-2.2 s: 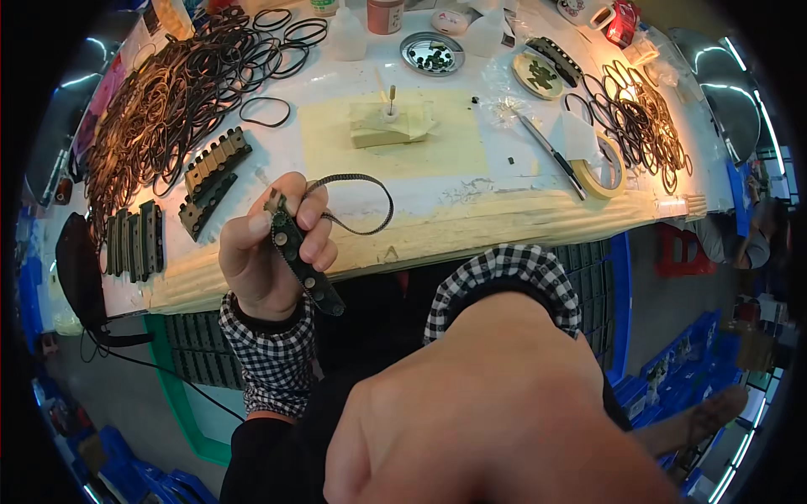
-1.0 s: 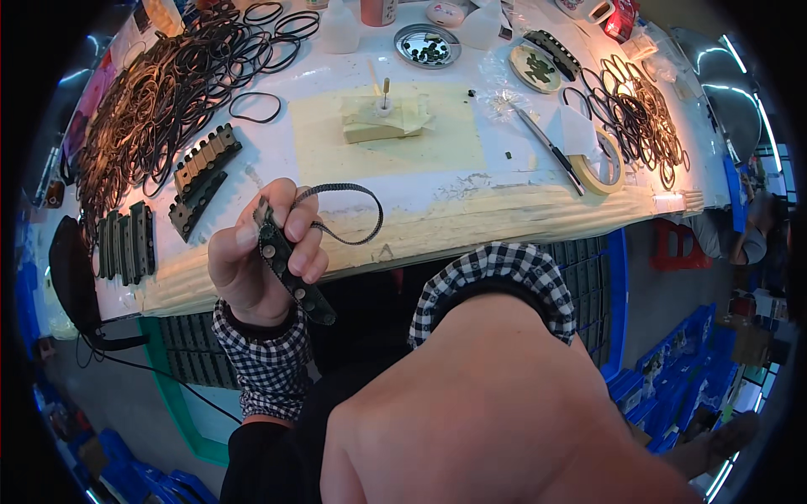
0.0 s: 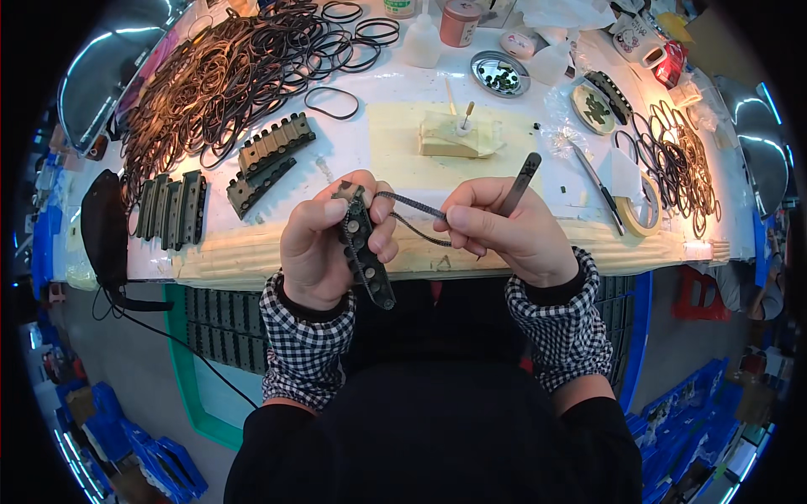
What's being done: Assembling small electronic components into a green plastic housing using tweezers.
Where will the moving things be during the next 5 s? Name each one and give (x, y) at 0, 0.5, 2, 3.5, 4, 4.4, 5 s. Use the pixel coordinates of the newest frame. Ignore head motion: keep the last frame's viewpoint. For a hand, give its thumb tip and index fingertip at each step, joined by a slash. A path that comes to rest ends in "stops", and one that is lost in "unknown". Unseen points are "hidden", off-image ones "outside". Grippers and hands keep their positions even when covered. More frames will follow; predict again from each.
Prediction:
green plastic wheeled housing: (362, 246) (361, 243) (390, 209) (395, 196) (394, 197) (405, 214) (400, 206)
black rubber track loop: (416, 219) (483, 198) (406, 169) (427, 174) (428, 168) (427, 184) (431, 179)
metal tweezers: (509, 202) (553, 207) (497, 205) (484, 207) (495, 222) (505, 236) (516, 262)
left hand: (325, 200)/(356, 201) (334, 202)/(358, 196) (419, 219)/(380, 146) (422, 223)/(368, 139) (420, 223)/(373, 144) (408, 221)/(396, 154) (416, 228)/(378, 147)
right hand: (453, 210)/(450, 225) (526, 176)/(504, 192) (430, 184)/(425, 176) (428, 185)/(429, 183) (427, 192)/(437, 189) (436, 193)/(448, 187) (453, 208)/(463, 197)

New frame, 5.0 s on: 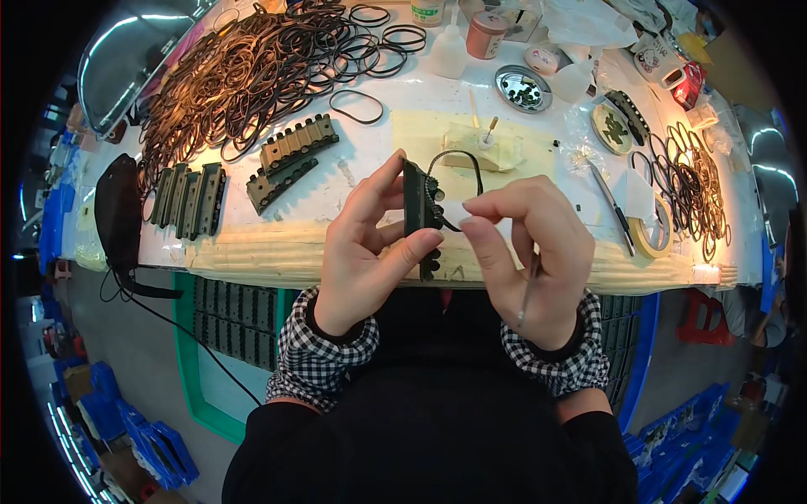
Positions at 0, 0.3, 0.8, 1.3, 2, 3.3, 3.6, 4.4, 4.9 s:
green plastic wheeled housing: (421, 214) (418, 206) (418, 212) (435, 245) (429, 254) (430, 239) (428, 228) (419, 228) (412, 234)
black rubber track loop: (454, 190) (456, 183) (454, 188) (471, 231) (460, 245) (458, 199) (450, 193) (435, 189) (438, 195)
metal tweezers: (531, 277) (504, 245) (480, 248) (521, 240) (502, 270) (542, 261) (492, 302) hidden hidden
left hand: (436, 237)/(404, 154) (439, 238)/(396, 149) (438, 237)/(404, 158) (431, 222)/(448, 180) (433, 228)/(450, 192) (416, 211)/(419, 169) (407, 201)/(400, 160) (397, 200)/(393, 183) (398, 195)/(405, 174)
right hand: (474, 220)/(485, 211) (450, 211)/(456, 204) (440, 215)/(454, 210) (469, 201)/(463, 183) (460, 218)/(458, 206) (545, 322)/(506, 222) (447, 261)/(458, 216) (441, 231)/(449, 219) (432, 239)/(446, 230)

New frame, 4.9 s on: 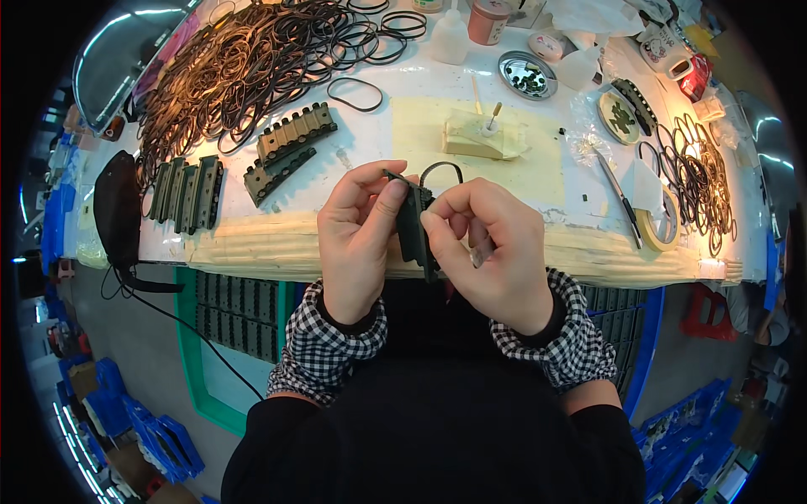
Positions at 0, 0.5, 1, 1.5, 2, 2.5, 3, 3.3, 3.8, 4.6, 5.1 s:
green plastic wheeled housing: (414, 224) (429, 240) (437, 264) (431, 277) (430, 283) (434, 278) (441, 238) (434, 231) (432, 235) (437, 273) (429, 275)
black rubber track loop: (440, 184) (456, 218) (470, 240) (459, 265) (460, 266) (466, 259) (455, 196) (453, 200) (452, 212) (460, 263) (456, 266)
metal tweezers: hidden (519, 238) (517, 246) (490, 282) (503, 294) (499, 289) (484, 295) (487, 284) (477, 286) (517, 251) (509, 263)
left hand: (399, 184)/(406, 162) (411, 200)/(433, 172) (431, 231)/(463, 199) (450, 248)/(471, 211) (465, 250)/(473, 208) (465, 241)/(472, 203) (424, 192)/(431, 160) (413, 199)/(425, 180) (413, 204)/(423, 189) (434, 231)/(446, 206) (428, 234)/(455, 207)
right hand: (434, 229)/(449, 220) (462, 193)/(457, 173) (456, 212)/(458, 199) (468, 247)/(449, 223) (483, 249)/(463, 230) (485, 241)/(464, 215) (449, 246)/(461, 232) (451, 236)/(462, 230) (447, 240)/(461, 247) (457, 222)/(444, 195) (454, 219)/(455, 208)

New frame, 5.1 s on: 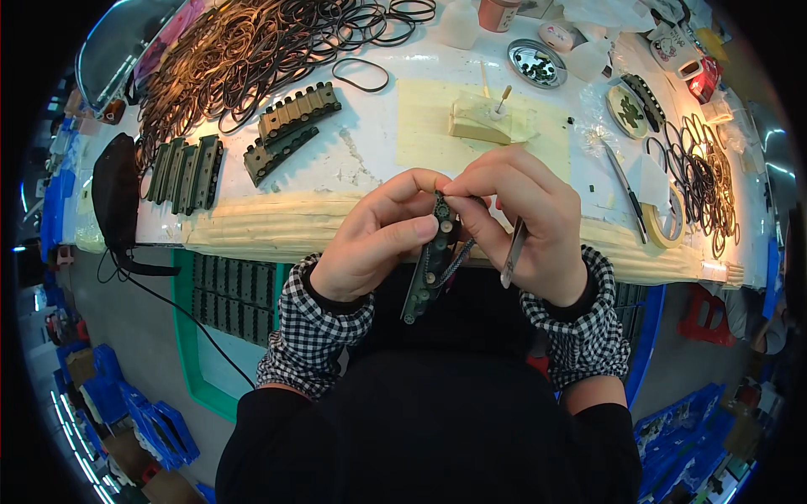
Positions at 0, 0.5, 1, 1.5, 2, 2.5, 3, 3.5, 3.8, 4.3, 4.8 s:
green plastic wheeled housing: (430, 258) (427, 271) (427, 273) (425, 215) (418, 210) (428, 217) (430, 217) (431, 227) (426, 223) (437, 263) (443, 244)
black rubber track loop: (459, 249) (455, 259) (456, 263) (434, 187) (424, 188) (428, 193) (430, 187) (432, 198) (430, 187) (466, 251) (473, 230)
metal tweezers: (514, 248) (506, 277) (508, 284) (482, 278) (490, 256) (508, 262) (496, 249) (512, 205) (489, 259) (518, 260) (524, 239)
left hand: (431, 215)/(459, 189) (435, 230)/(455, 210) (436, 235)/(458, 210) (399, 171)/(405, 148) (393, 180)/(394, 156) (387, 175)/(397, 158) (384, 175)/(397, 157) (395, 184)/(403, 161) (402, 182)/(404, 161) (442, 221)/(451, 194) (458, 206)/(474, 159)
right hand: (458, 201)/(460, 189) (463, 225)/(465, 207) (464, 223)/(460, 210) (445, 234)/(455, 220) (434, 244)/(442, 236) (466, 261)/(479, 213) (460, 233)/(460, 208) (484, 198)/(461, 193) (451, 228)/(451, 213) (477, 206)/(461, 178) (474, 191)/(468, 170)

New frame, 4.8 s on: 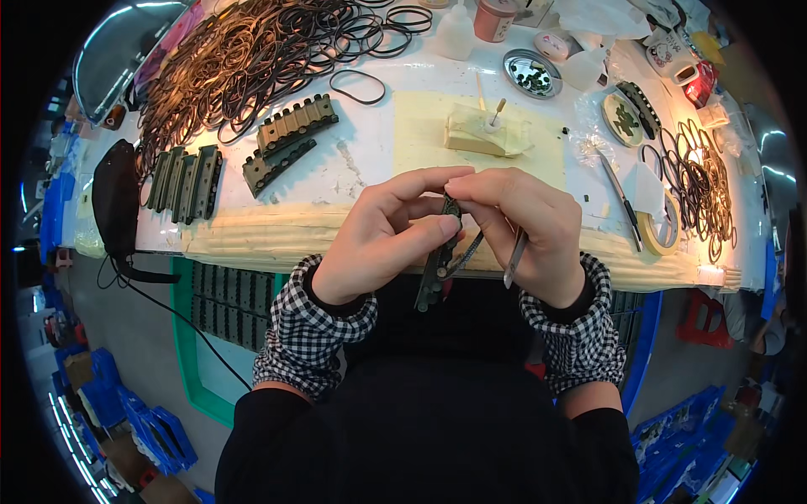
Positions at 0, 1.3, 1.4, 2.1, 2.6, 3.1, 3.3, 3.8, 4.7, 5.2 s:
green plastic wheeled housing: (438, 257) (422, 266) (423, 268) (423, 277) (425, 273) (427, 264) (428, 264) (429, 264) (424, 275) (423, 274)
black rubber track loop: (467, 243) (461, 253) (462, 255) (459, 266) (459, 262) (459, 258) stops
metal tweezers: (517, 252) (515, 268) (522, 260) (528, 270) (524, 284) (513, 282) (517, 279) (515, 281) (529, 258) (526, 267)
left hand: (452, 220)/(468, 173) (452, 232)/(471, 188) (450, 234)/(469, 190) (446, 245)/(471, 206) (445, 243)/(472, 202) (445, 233)/(464, 187) (447, 226)/(463, 181) (445, 230)/(458, 179) (453, 239)/(464, 183) (451, 241)/(467, 188)
right hand: (468, 205)/(461, 185) (470, 218)/(463, 203) (469, 221)/(469, 207) (470, 233)/(473, 220) (469, 231)/(470, 218) (469, 228)/(468, 212) (469, 229)/(467, 212) (469, 227)/(464, 211) (467, 225)/(464, 210) (468, 228)/(467, 216)

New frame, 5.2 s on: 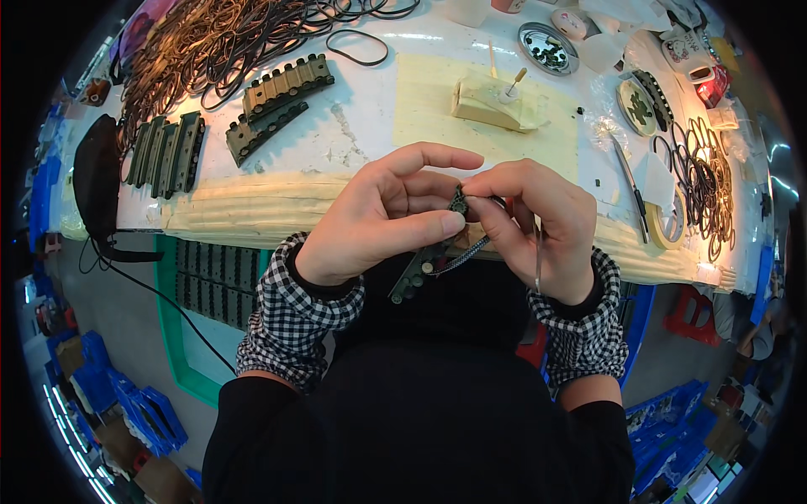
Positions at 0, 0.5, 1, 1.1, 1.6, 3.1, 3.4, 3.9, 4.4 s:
green plastic wheeled housing: (425, 255) (424, 256) (426, 262) (426, 262) (429, 254) (438, 251) (440, 243) (430, 250) (423, 252)
black rubber track loop: (470, 234) (466, 242) (463, 251) (465, 252) (470, 246) (466, 248) (476, 235) (468, 240) (461, 238)
metal tweezers: (540, 252) (526, 266) (514, 287) (519, 288) (537, 266) (526, 255) (525, 252) (514, 260) (532, 257)
left hand: (459, 219)/(477, 161) (462, 223)/(480, 163) (460, 233)/(479, 162) (459, 232)/(478, 159) (462, 218)/(468, 167) (462, 223)/(473, 178) stops
right hand: (477, 205)/(478, 191) (480, 209)/(482, 198) (489, 234)/(483, 213) (490, 233)/(485, 211) (483, 216)/(484, 202) (477, 192)/(484, 188) (473, 190)/(483, 186) (466, 193)/(477, 191) (474, 196)/(472, 179)

